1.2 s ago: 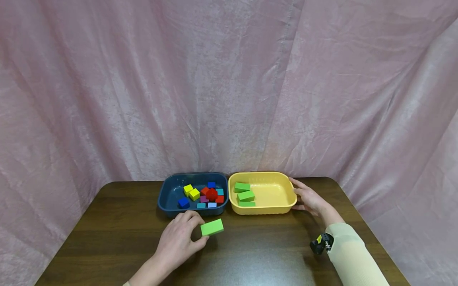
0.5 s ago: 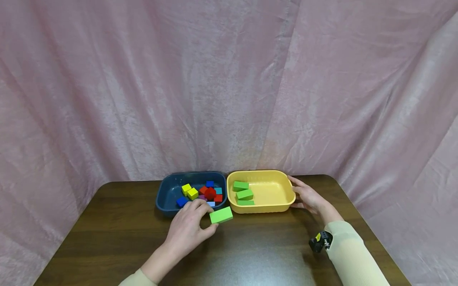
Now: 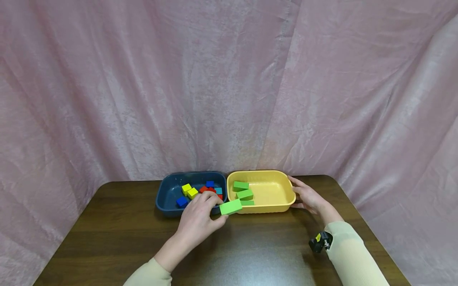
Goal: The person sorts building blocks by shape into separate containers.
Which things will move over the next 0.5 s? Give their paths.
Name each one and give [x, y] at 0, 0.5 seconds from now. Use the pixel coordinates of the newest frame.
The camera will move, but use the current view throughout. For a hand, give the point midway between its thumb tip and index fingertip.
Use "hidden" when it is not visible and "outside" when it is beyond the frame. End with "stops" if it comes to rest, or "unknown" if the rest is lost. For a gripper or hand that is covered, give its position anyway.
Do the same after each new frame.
light green rectangular block: [231, 207] [240, 201]
left hand: [223, 211] [232, 203]

